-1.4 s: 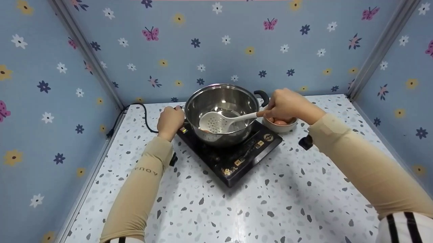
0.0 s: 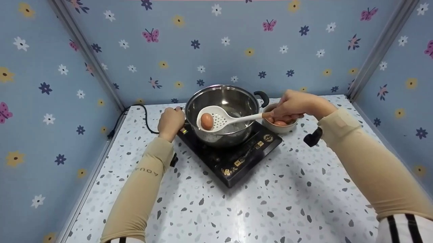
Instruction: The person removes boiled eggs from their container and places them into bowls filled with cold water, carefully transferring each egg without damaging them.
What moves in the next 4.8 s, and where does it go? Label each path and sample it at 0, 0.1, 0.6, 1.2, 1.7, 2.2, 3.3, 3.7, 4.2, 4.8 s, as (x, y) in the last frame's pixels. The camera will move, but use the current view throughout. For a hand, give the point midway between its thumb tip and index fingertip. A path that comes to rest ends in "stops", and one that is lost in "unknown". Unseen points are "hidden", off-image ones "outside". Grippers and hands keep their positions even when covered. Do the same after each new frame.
white slotted spoon with wooden handle: (237, 119) (238, 119) (251, 110) (267, 100) (283, 95) (298, 93) (307, 108) (310, 111) (314, 113) (317, 107)
brown egg: (207, 122) (209, 119) (226, 107) (245, 95) (263, 88) (276, 85) (289, 99) (290, 101) (280, 106) (273, 108)
right hand: (269, 117) (271, 116) (283, 112) (299, 104) (312, 101) (323, 102) (325, 120) (326, 124) (330, 126) (330, 121)

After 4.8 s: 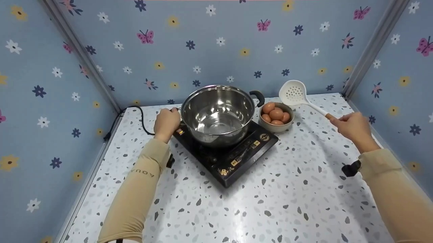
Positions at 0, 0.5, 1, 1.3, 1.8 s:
white slotted spoon with wooden handle: (313, 106) (312, 115) (311, 124) stops
right hand: (325, 119) (318, 128) (315, 135) (314, 137) (310, 143)

